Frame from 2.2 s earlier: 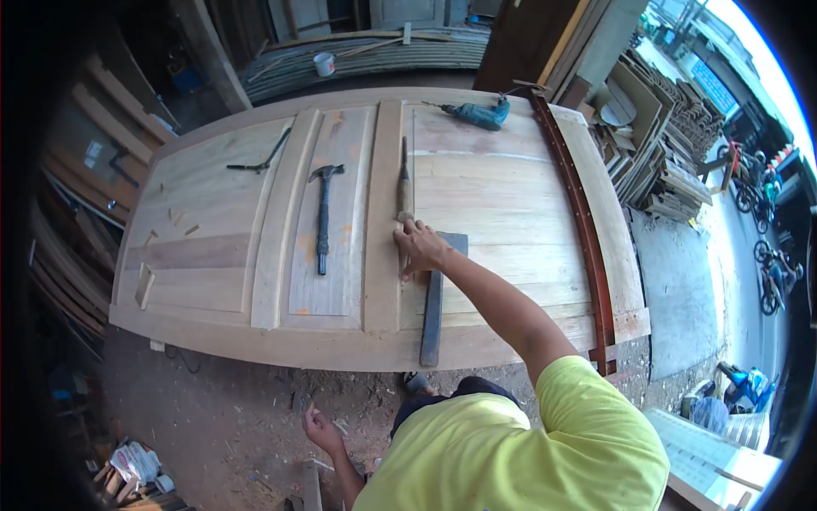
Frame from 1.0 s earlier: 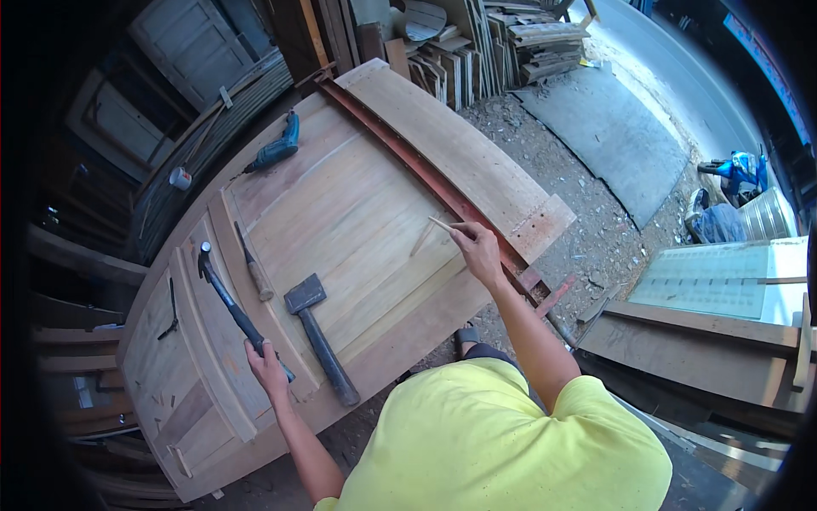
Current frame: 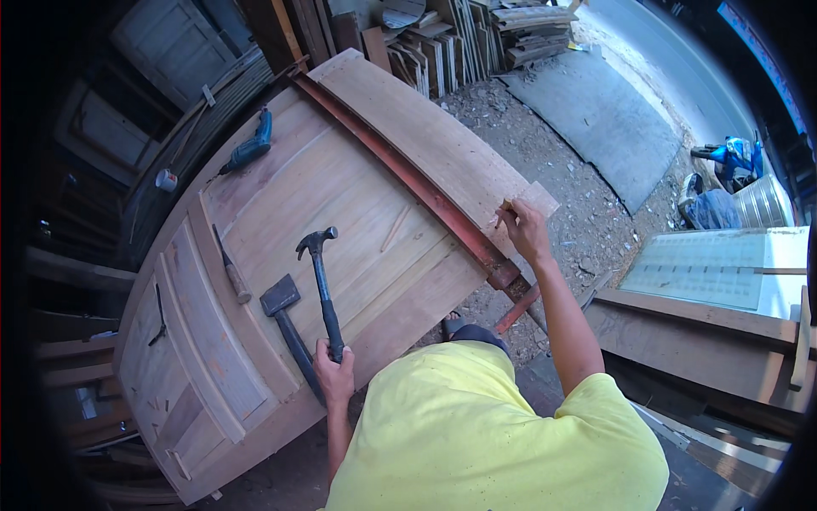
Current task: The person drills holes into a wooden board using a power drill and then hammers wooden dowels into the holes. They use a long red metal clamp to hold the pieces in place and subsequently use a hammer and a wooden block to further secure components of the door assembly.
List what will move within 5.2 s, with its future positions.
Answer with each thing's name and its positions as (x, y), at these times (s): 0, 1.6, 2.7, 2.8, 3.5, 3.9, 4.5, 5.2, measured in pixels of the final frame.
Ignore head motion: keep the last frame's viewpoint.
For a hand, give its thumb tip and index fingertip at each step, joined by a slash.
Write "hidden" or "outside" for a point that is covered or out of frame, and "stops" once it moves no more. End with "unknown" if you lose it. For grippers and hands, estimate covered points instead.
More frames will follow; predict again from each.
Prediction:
claw hammer: (324, 291) (430, 270) (564, 217) (589, 236) (564, 212) (555, 217) (574, 253) (581, 256)
wooden dowel: (394, 229) (394, 229) (394, 229) (394, 229) (393, 226) (382, 218) (481, 181) (511, 199)
left hand: (347, 348)/(336, 351) (416, 353)/(405, 335) (504, 223)/(495, 214) (464, 220)/(449, 200) (391, 235)/(384, 230) (382, 236)/(384, 229) (479, 185)/(477, 174) (511, 205)/(510, 199)
right hand: (501, 210)/(507, 213) (395, 313)/(406, 279) (555, 265)/(563, 221) (554, 268)/(565, 227) (564, 260)/(578, 215) (558, 262)/(566, 218) (566, 275)/(580, 243) (572, 278)/(586, 250)

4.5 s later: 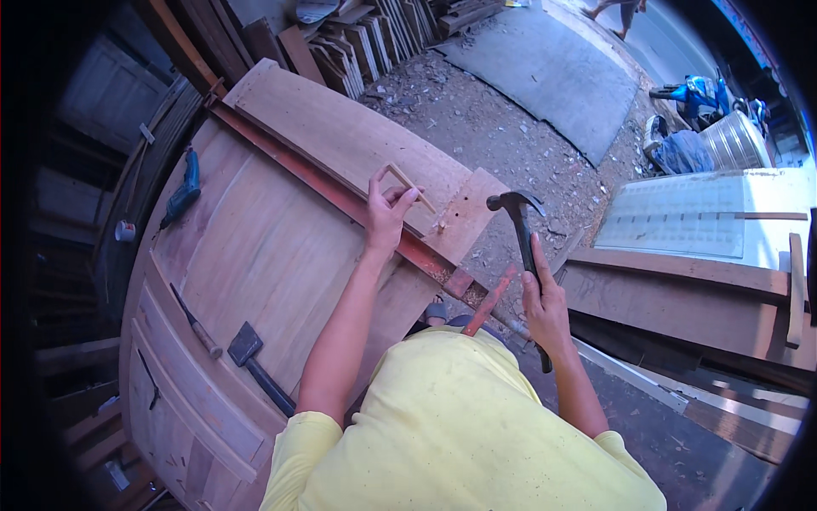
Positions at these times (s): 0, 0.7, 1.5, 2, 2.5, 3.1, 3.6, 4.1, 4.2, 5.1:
claw hammer: (527, 258) (535, 261) (496, 226) (515, 218) (543, 198) (530, 236) (411, 242) (263, 317) (268, 333) (282, 349)
wooden dowel: (411, 188) (451, 198) (458, 206) stops
left hand: (412, 190)/(408, 177) (453, 202)/(451, 194) (442, 210)/(454, 203) (428, 203)/(448, 190) (424, 199)/(442, 185) (423, 195)/(439, 180) (388, 205)/(411, 194) (218, 298)/(224, 283) (225, 316)/(230, 302) (241, 334)/(247, 325)
right hand: (524, 277)/(536, 238) (531, 278)/(543, 243) (511, 255)/(514, 211) (520, 246)/(528, 199) (542, 251)/(562, 199) (519, 264)/(531, 222) (521, 204)/(525, 194) (508, 192)/(457, 208) (509, 192)/(457, 210) (506, 198)/(451, 220)

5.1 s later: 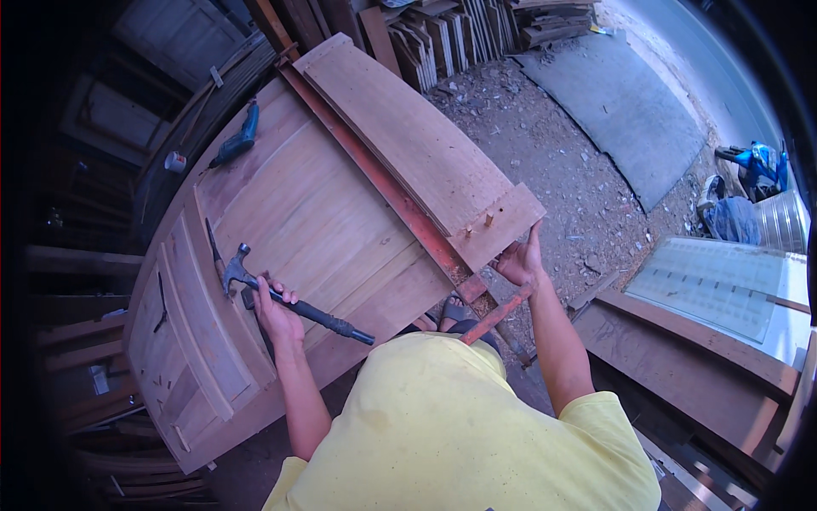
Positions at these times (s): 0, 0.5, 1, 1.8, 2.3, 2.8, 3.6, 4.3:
claw hammer: (291, 303) (314, 288) (313, 287) hidden hidden hidden hidden hidden
left hand: (258, 278)/(266, 272) (297, 260)/(292, 255) (319, 320)/(311, 298) (281, 502)/(279, 495) (387, 499)/(392, 494) outside outside outside
right hand: (545, 220)/(487, 228) (546, 231)/(540, 230) (403, 277)/(408, 271) (238, 462)/(235, 462) outside (256, 470)/(257, 466) (226, 492)/(226, 491) (229, 498)/(229, 496)

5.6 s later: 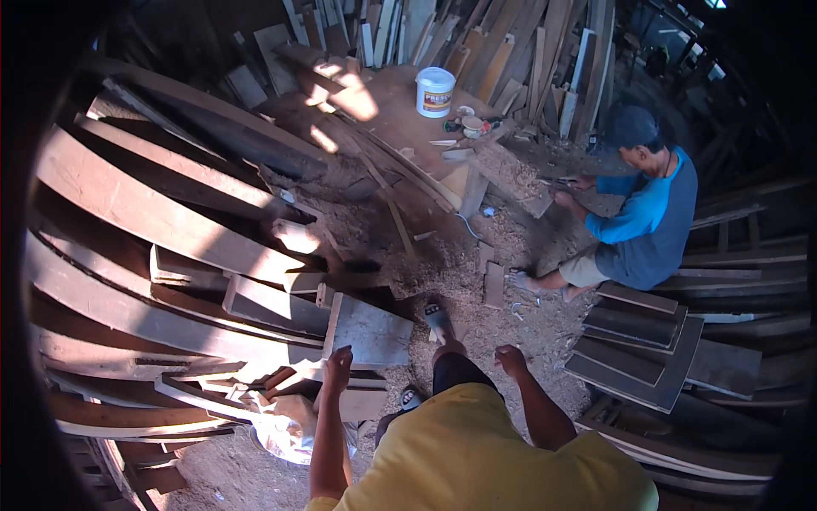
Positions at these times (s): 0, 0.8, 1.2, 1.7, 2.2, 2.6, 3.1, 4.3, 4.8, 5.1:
wooden dowel: (443, 143) (443, 143) (437, 145) (436, 123) (380, 264) (378, 417) outside hidden outside hidden
left hand: (350, 353)/(348, 345) (387, 427)/(378, 412) (380, 408)/(379, 404) (386, 404)/(384, 406) (394, 381)/(391, 381) (428, 471)/(423, 471) outside outside unknown
right hand: (495, 354)/(495, 351) (448, 160)/(450, 147) (446, 155)/(447, 154) (436, 149)/(439, 145) (383, 287)/(388, 295) (399, 419)/(412, 418) (325, 508)/(333, 505) outside outside unknown

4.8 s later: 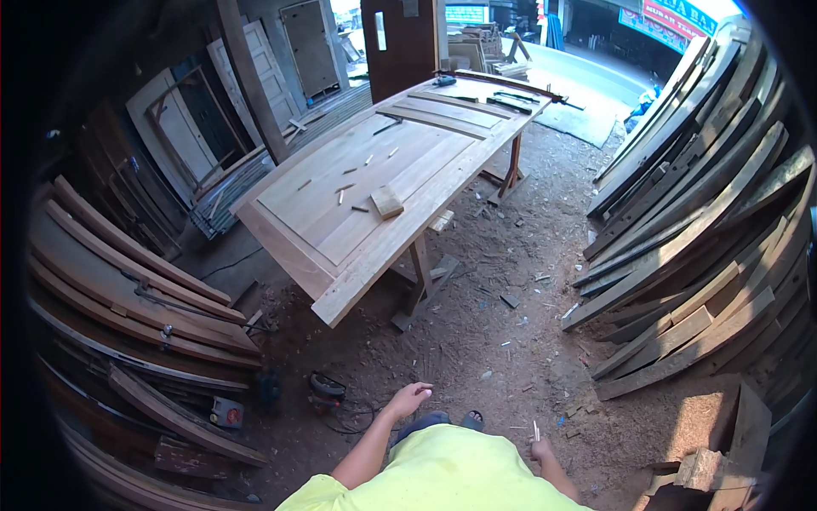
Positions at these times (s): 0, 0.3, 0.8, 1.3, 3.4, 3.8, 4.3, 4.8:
claw hammer: (516, 97) (516, 97) (516, 97) (516, 97) (516, 97) (506, 95) (506, 101) (537, 73)
wooden dowel: (536, 432) (525, 296) (551, 260) (568, 235) (547, 95) (544, 95) (542, 95) (543, 88)
left hand: (430, 392)/(431, 386) (432, 309)/(433, 303) (445, 181)/(446, 181) (496, 147)/(496, 148) (516, 107)/(510, 104) (517, 112)/(508, 107) (511, 113)/(501, 113) (542, 89)/(534, 83)
right hand: (528, 441)/(528, 444) (521, 304)/(520, 306) (551, 342)/(550, 347) (564, 243)/(562, 243) (544, 96)/(543, 98) (541, 97)/(541, 99) (543, 97)/(543, 95) (536, 80)/(533, 80)

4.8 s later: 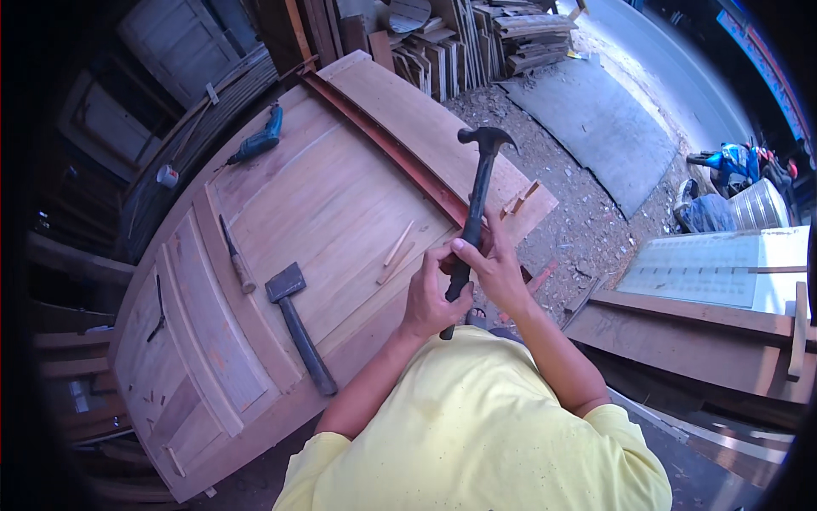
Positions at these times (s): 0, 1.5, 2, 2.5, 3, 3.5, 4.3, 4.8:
claw hammer: (474, 220) (634, 142) (620, 125) (577, 124) (563, 95) (554, 156) (430, 66) (429, 45)
wooden dowel: (398, 243) (398, 243) (398, 243) (398, 243) (398, 243) (398, 243) (398, 243) (332, 149)
left hand: (468, 286)/(451, 244) (452, 267)/(430, 258) (445, 272)/(417, 263) (520, 237)/(504, 251) (523, 226)/(501, 252) (526, 232)/(505, 258) (439, 260)/(436, 274) (335, 154)/(324, 160)
right hand: (461, 242)/(473, 204) (623, 184)/(628, 151) (609, 167)/(603, 137) (592, 145)/(576, 120) (571, 124)/(559, 104) (549, 148)/(537, 148) (443, 71)/(423, 69) (440, 55)/(426, 50)

